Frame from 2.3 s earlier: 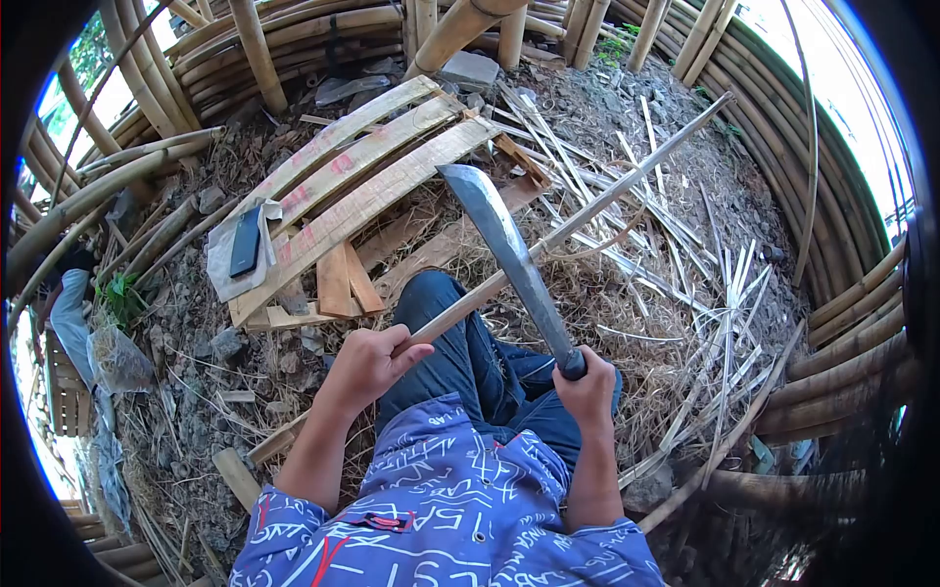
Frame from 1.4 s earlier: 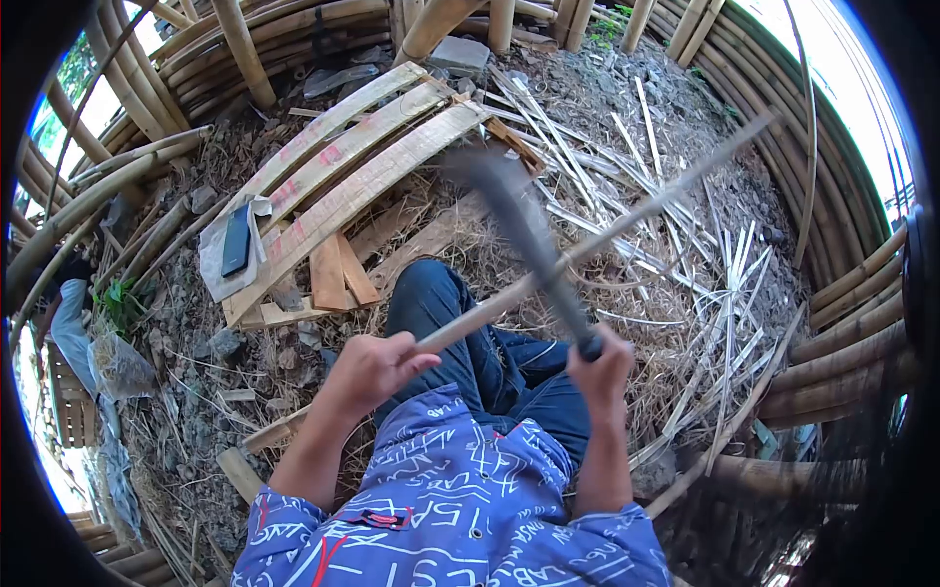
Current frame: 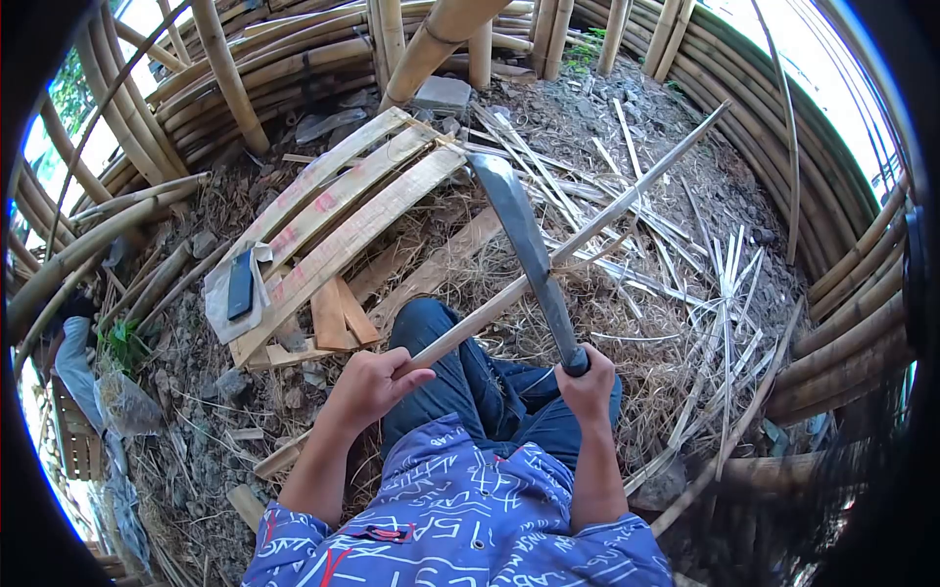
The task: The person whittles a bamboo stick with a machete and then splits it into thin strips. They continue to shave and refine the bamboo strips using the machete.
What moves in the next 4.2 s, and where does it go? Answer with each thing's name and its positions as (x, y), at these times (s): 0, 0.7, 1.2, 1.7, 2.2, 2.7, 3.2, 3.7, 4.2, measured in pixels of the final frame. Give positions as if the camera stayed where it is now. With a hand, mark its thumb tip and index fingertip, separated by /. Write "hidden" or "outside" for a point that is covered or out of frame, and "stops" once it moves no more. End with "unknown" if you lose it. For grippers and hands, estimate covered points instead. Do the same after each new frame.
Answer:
machete: (535, 260) (533, 283) (535, 286) (540, 288) (536, 282) (522, 269) (532, 267) (451, 302) (446, 312)
long bamboo strip: (511, 293) (516, 308) (519, 312) (518, 318) (515, 314) (497, 294) (512, 292) (483, 279) (490, 293)
left hand: (432, 374)/(403, 373) (430, 381)/(400, 384) (434, 385)/(407, 389) (443, 386)/(422, 394) (443, 387)/(422, 399) (415, 379)/(390, 383) (420, 382)/(398, 387) (410, 374)/(382, 382) (411, 380)/(384, 384)
right hand: (560, 362)/(570, 357) (590, 354)/(596, 345) (590, 350)/(599, 343) (594, 355)/(600, 345) (584, 356)/(592, 345) (539, 364)/(552, 364) (530, 377)/(543, 375) (504, 395)/(520, 387) (519, 391)/(531, 380)

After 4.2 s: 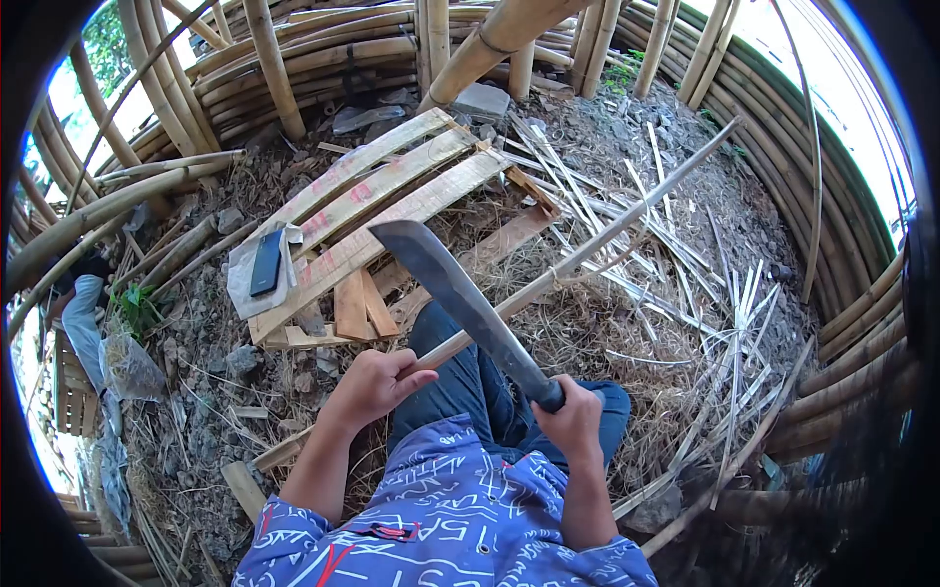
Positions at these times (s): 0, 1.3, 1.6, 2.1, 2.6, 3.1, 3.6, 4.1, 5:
machete: (474, 311) (568, 297) (538, 265) (564, 275) (562, 283) (568, 282) (567, 276) (568, 274) (546, 286)
long bamboo strip: (521, 296) (528, 269) (587, 264) (595, 270) (608, 279) (615, 280) (605, 275) (608, 276) (576, 269)
left hand: (435, 373)/(407, 374) (437, 348)/(408, 355) (454, 363)/(430, 365) (452, 368)/(426, 373) (457, 376)/(433, 386) (473, 375)/(448, 402) (474, 374)/(451, 402) (474, 375)/(454, 404) (460, 370)/(442, 389)
right hand: (536, 395)/(549, 386) (585, 389)/(602, 377) (582, 370)/(598, 356) (617, 362)/(633, 352) (624, 364)/(641, 348) (640, 353)/(654, 339) (638, 349)/(649, 336) (634, 353)/(645, 335) (613, 355)/(619, 345)

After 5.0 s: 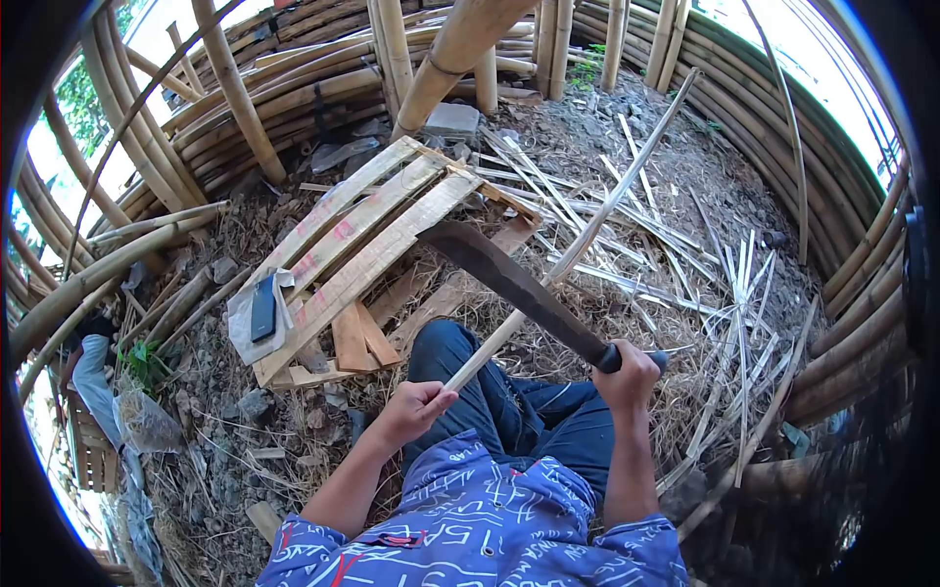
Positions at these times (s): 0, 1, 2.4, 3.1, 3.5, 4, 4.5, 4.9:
machete: (529, 296) (552, 303) (553, 302) (572, 275) (523, 317) (567, 294) (619, 277) (564, 288)
long bamboo strip: (554, 276) (585, 290) (570, 274) (602, 288) (597, 287) (584, 272) (564, 290) (582, 284)
left hand: (455, 389)/(441, 409) (465, 406)/(449, 432) (458, 400)/(438, 409) (490, 409)/(469, 415) (485, 402)/(461, 407) (474, 397)/(448, 402) (461, 394)/(434, 401) (470, 397)/(442, 403)
right hand: (605, 354)/(609, 343) (628, 352)/(633, 344) (604, 359)/(612, 351) (587, 366)/(597, 356) (601, 370)/(612, 371) (611, 373)/(619, 375) (616, 382)/(624, 380) (598, 375)/(606, 369)

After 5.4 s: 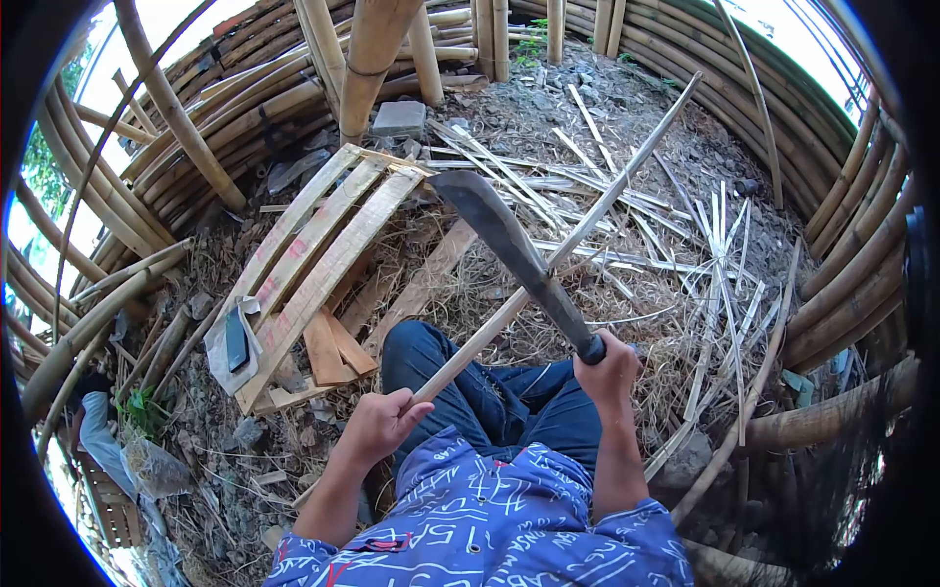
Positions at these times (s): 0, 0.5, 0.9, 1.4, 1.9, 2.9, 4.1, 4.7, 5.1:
machete: (530, 273) (523, 277) (525, 277) (512, 289) (513, 285) (514, 274) (500, 284) (476, 302) (482, 317)
long bamboo strip: (549, 266) (550, 265) (555, 264) (545, 270) (531, 263) (537, 260) (543, 285) (553, 290) (560, 298)
left hand: (433, 404)/(405, 412) (431, 405)/(414, 418) (435, 404)/(418, 426) (440, 404)/(429, 429) (428, 400)/(415, 419) (424, 411)/(409, 421) (442, 411)/(419, 416) (456, 420)/(456, 435) (461, 420)/(459, 434)
right hand: (582, 344)/(588, 341) (594, 334)/(599, 328) (603, 334)/(605, 324) (591, 333)/(594, 325) (586, 340)/(589, 329) (572, 343)/(579, 335) (571, 349)/(577, 339) (541, 368)/(555, 358) (556, 368)/(569, 363)

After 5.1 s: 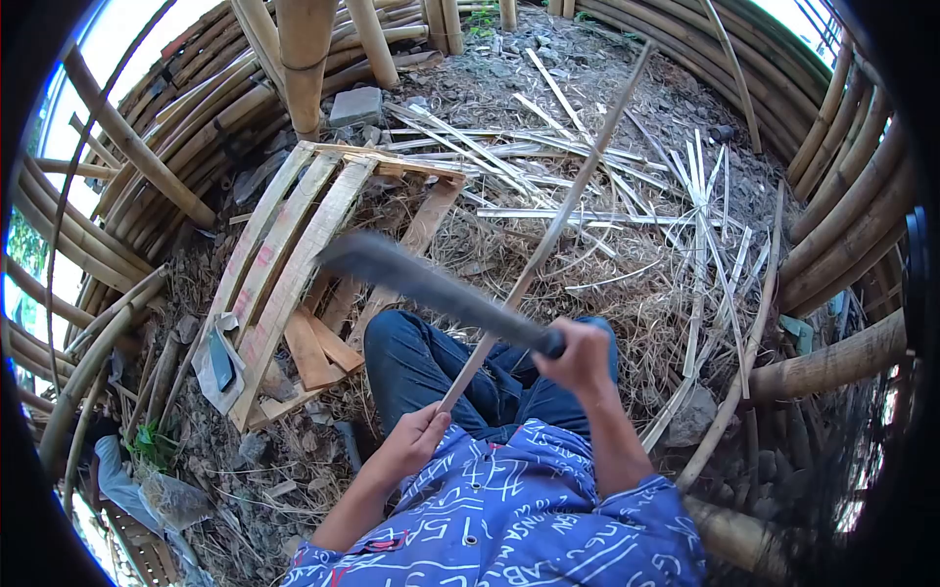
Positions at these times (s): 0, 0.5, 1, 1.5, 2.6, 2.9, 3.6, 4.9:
machete: (452, 299) (505, 252) (505, 257) (450, 320) (466, 304) (469, 306) (510, 280) (515, 273)
long bamboo strip: (532, 269) (541, 260) (553, 267) (543, 282) (530, 284) (534, 311) (556, 305) (550, 282)
left hand: (445, 410)/(446, 423) (442, 405)/(444, 415) (447, 406)/(444, 410) (438, 406)/(434, 414) (445, 412)/(438, 423) (455, 409)/(448, 436) (464, 405)/(458, 424) (450, 414)/(450, 436)
right hand: (538, 343)/(550, 336) (561, 322)/(574, 322) (564, 325)/(576, 324) (541, 351)/(556, 347) (544, 354)/(554, 345) (543, 356)/(555, 351) (569, 350)/(579, 345) (576, 340)/(584, 338)

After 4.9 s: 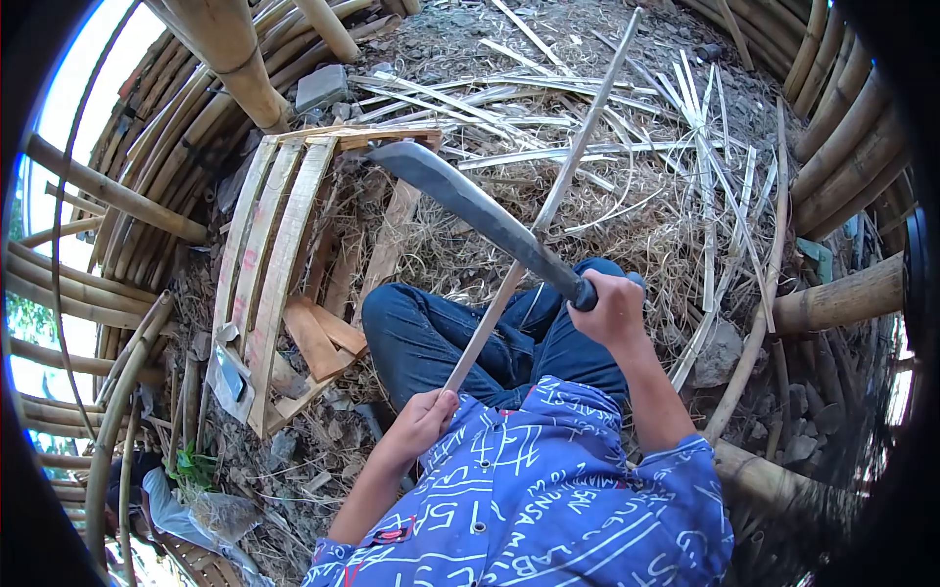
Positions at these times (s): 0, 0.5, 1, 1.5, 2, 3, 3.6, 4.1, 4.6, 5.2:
machete: (496, 226) (496, 255) (494, 243) (485, 257) (479, 262) (515, 261) (469, 260) (464, 258) (500, 247) (460, 268)
long bamboo strip: (538, 229) (551, 228) (546, 228) (541, 221) (483, 227) (486, 270) (495, 278) (488, 268) (488, 281) (486, 271)
left hand: (450, 388)/(454, 412) (451, 398)/(446, 424) (442, 397)/(439, 427) (450, 383)/(447, 397) (441, 361)/(431, 377) (433, 344)/(420, 357) stops
right hand: (575, 290)/(584, 287) (591, 280)/(601, 276) (589, 279)/(596, 274) (585, 282)/(593, 274) (561, 302)/(570, 291) (580, 296)/(592, 292) (542, 291)/(552, 287) (530, 296)/(540, 291) (560, 277)/(571, 274) (536, 290)/(545, 283)

